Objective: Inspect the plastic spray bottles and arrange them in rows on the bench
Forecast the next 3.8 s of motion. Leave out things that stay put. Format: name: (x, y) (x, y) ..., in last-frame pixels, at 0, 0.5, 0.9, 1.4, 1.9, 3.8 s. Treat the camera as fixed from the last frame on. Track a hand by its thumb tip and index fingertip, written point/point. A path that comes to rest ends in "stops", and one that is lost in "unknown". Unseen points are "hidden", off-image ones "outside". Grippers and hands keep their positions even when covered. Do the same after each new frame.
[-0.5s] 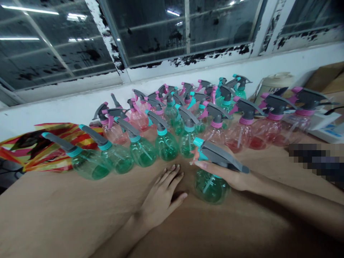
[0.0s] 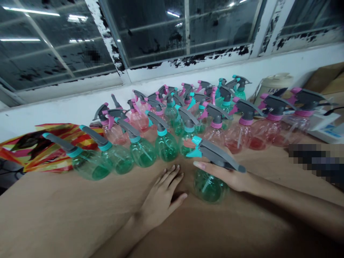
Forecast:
green spray bottle with grey and teal head: (210, 176) (212, 180) (198, 203) outside (23, 222) (5, 208)
green spray bottle with grey and teal head: (88, 161) (88, 161) (88, 161) (88, 161) (88, 161) (179, 208)
left hand: (185, 194)/(184, 174) (185, 194)/(184, 175) (189, 212)/(180, 174) (119, 248)/(97, 212) (51, 219)/(40, 205) (185, 240)/(171, 195)
right hand: (196, 164)/(189, 149) (196, 162)/(191, 152) (180, 173)/(177, 158) outside/(49, 222) (60, 192)/(79, 167) (180, 229)/(181, 185)

